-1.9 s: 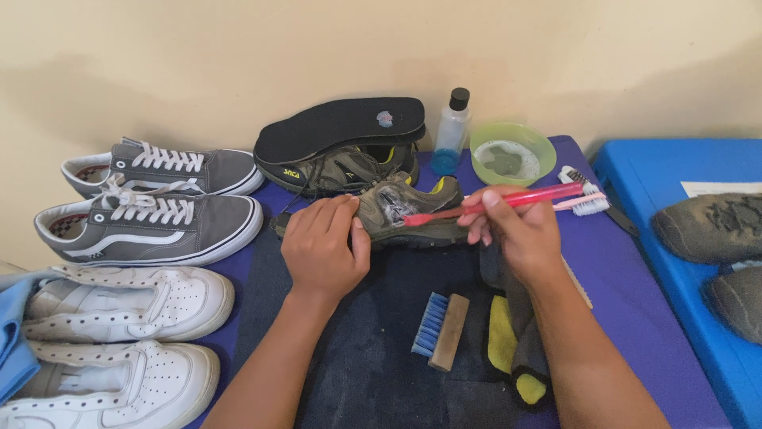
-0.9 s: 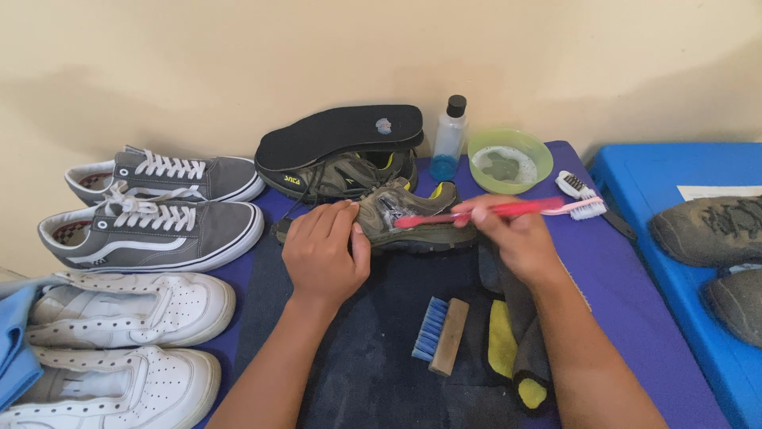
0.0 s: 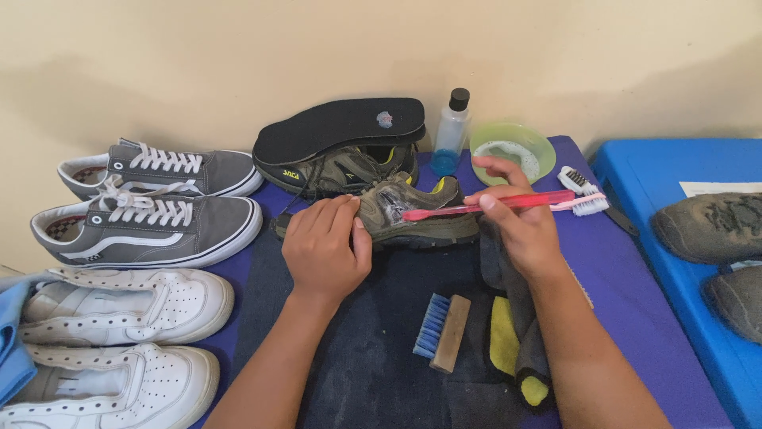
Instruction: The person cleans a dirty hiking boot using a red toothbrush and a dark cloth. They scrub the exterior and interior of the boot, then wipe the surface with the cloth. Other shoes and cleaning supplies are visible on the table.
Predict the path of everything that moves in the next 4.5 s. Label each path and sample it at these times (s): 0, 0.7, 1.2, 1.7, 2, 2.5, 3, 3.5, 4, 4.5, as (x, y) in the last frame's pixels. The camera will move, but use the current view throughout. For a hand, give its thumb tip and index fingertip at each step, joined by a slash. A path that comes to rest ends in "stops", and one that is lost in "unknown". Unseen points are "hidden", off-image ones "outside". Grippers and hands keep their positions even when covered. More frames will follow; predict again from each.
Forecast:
red toothbrush: (488, 206) (474, 211) (469, 215) (488, 207) (476, 214) (477, 214) (481, 214) (470, 215) (470, 206) (460, 207)
right hand: (479, 200)/(465, 200) (473, 202)/(459, 204) (467, 208)/(452, 207) (476, 202)/(464, 202) (467, 212)/(454, 211) (474, 206)/(460, 205) (475, 208)/(463, 206) (466, 206)/(450, 206) (467, 203)/(449, 202) (453, 199)/(440, 196)

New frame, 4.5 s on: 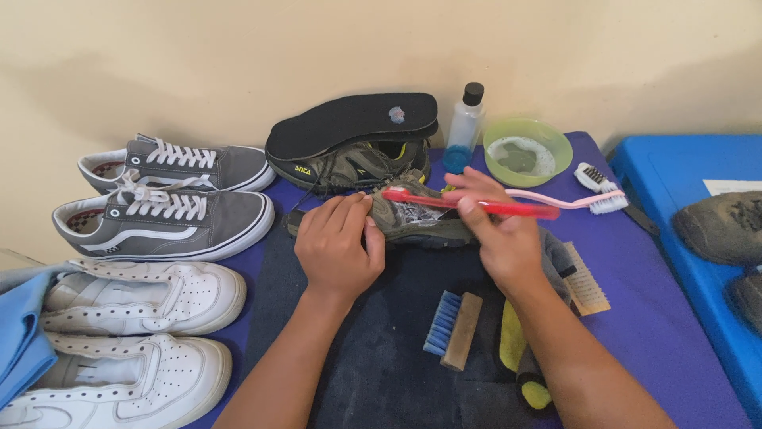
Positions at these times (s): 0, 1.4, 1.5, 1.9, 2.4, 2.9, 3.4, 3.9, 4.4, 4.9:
red toothbrush: (472, 205) (449, 276) (437, 284) (407, 290) (397, 296) stops
dark gray and yellow cloth: (520, 336) (520, 336) (520, 336) (520, 336) (520, 336) (540, 289) (407, 221) (434, 218) (448, 243) (434, 215)
right hand: (464, 197)/(451, 194) (460, 287)/(433, 277) (452, 290)/(421, 282) (422, 296)/(417, 281) (467, 241)/(466, 245) (539, 189)/(547, 194) (401, 167)/(396, 155) (421, 220)/(390, 211) (481, 202)/(455, 183) (427, 220)/(401, 205)

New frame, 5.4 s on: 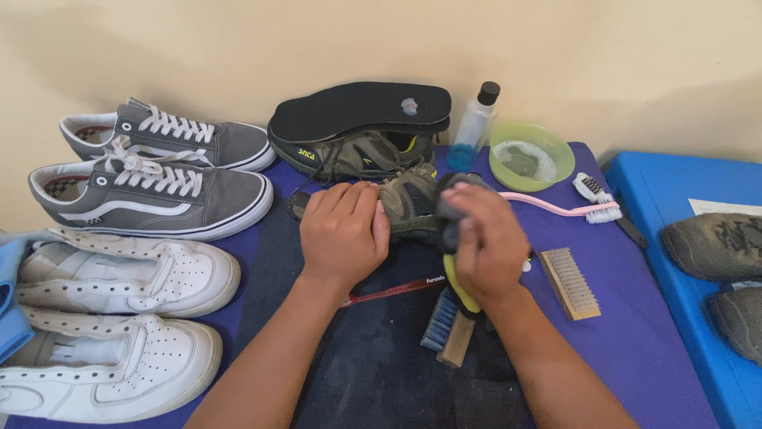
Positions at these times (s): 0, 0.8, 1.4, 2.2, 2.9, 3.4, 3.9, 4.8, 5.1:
dark gray and yellow cloth: (456, 226) (465, 233) (468, 235) (474, 222) (473, 222) (479, 224) (480, 223) (478, 220) (500, 264)
right hand: (466, 214)/(449, 198) (475, 218)/(463, 192) (456, 216)/(443, 189) (462, 218)/(451, 193) (457, 217)/(452, 186) (458, 219)/(455, 182) (467, 221)/(474, 186) (444, 227)/(436, 203) (507, 213)/(497, 191)

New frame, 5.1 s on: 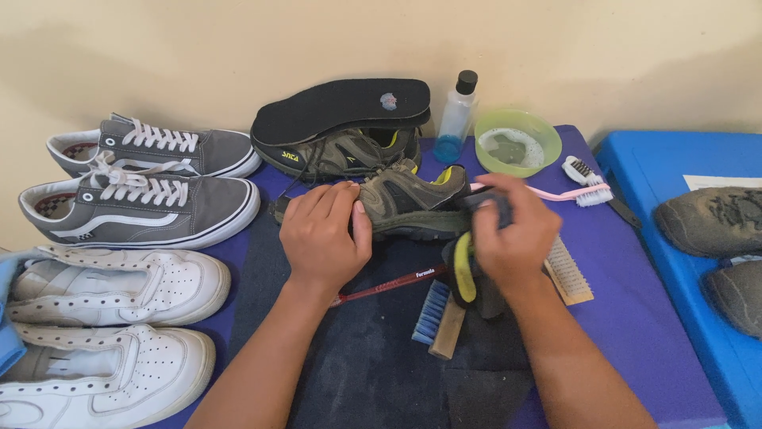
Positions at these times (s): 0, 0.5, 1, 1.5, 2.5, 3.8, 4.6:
olive hiking boot with yellow lining: (379, 205) (379, 205) (379, 205) (379, 204) (379, 204) (379, 222) (392, 216)
dark gray and yellow cloth: (479, 256) (484, 254) (480, 256) (478, 262) (477, 267) (489, 271) (492, 273)
left hand: (357, 204)/(360, 190) (357, 204)/(359, 190) (357, 204)/(359, 191) (356, 204)/(359, 191) (357, 205)/(360, 191) (329, 191)/(317, 204) (386, 265)/(351, 173)
right hand: (489, 205)/(477, 183) (497, 189)/(486, 178) (472, 203)/(466, 193) (448, 216)/(443, 206) (459, 205)/(444, 190) (442, 237)/(455, 198) (452, 243)/(470, 172)

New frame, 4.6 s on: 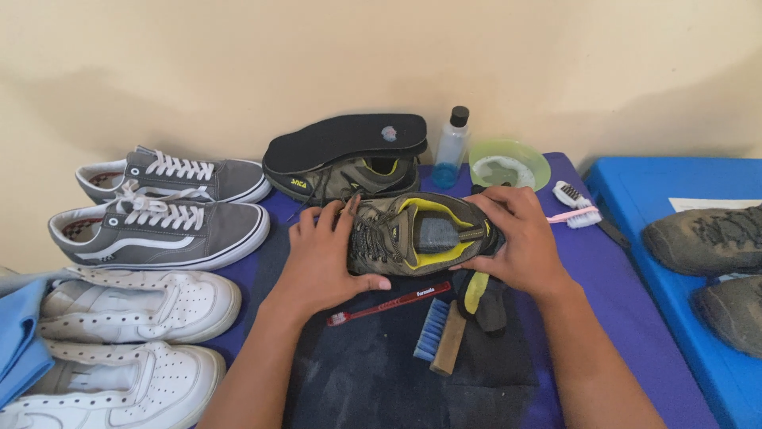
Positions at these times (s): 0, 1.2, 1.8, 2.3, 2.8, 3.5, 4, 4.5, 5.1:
olive hiking boot with yellow lining: (393, 236) (392, 226) (394, 228) (395, 220) (395, 222) (405, 224) (402, 227) (401, 240) (388, 267)
dark gray and yellow cloth: (483, 286) (478, 278) (480, 278) (520, 350) (510, 388) stops
left hand: (387, 283)/(355, 196) (380, 268)/(359, 204) (382, 267)/(359, 204) (387, 261)/(357, 204) (395, 254)/(353, 208) (399, 274)/(354, 214) (393, 278)/(350, 212) (360, 230)/(335, 197) (461, 241)/(480, 189)
right hand: (450, 261)/(465, 195) (477, 218)/(481, 190) (486, 223)/(487, 181) (490, 359)/(476, 264) (537, 395)/(500, 337) (466, 187)/(488, 175) (502, 177)/(493, 193) (508, 187)/(495, 198) (503, 216)/(488, 211)

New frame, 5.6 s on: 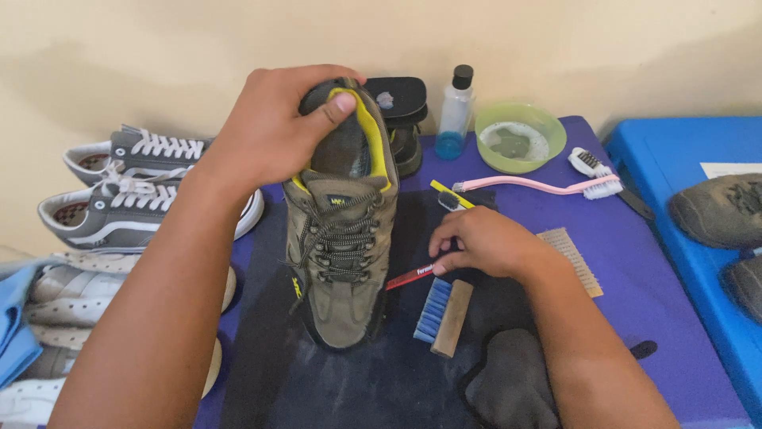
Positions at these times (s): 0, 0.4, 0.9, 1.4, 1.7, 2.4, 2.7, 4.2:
olive hiking boot with yellow lining: (341, 226) (344, 241) (390, 303) (358, 306) (421, 310) (396, 309) stops
red toothbrush: (407, 278) (442, 225) (600, 139) (570, 146) (566, 146) (593, 132) (592, 133) (435, 205)
left hand: (355, 95)/(365, 82) (314, 85)/(339, 113) (371, 176)/(365, 208) (358, 189)/(348, 220) (407, 196)/(408, 210) (377, 200)/(397, 203) (376, 229)/(393, 197) (373, 200)/(404, 207)
right hand: (436, 271)/(432, 255) (482, 208)/(478, 207) (663, 133)/(662, 153) (615, 147)/(617, 156) (615, 144)/(615, 153) (666, 133)/(645, 145) (673, 135)/(655, 139) (435, 219)/(432, 209)

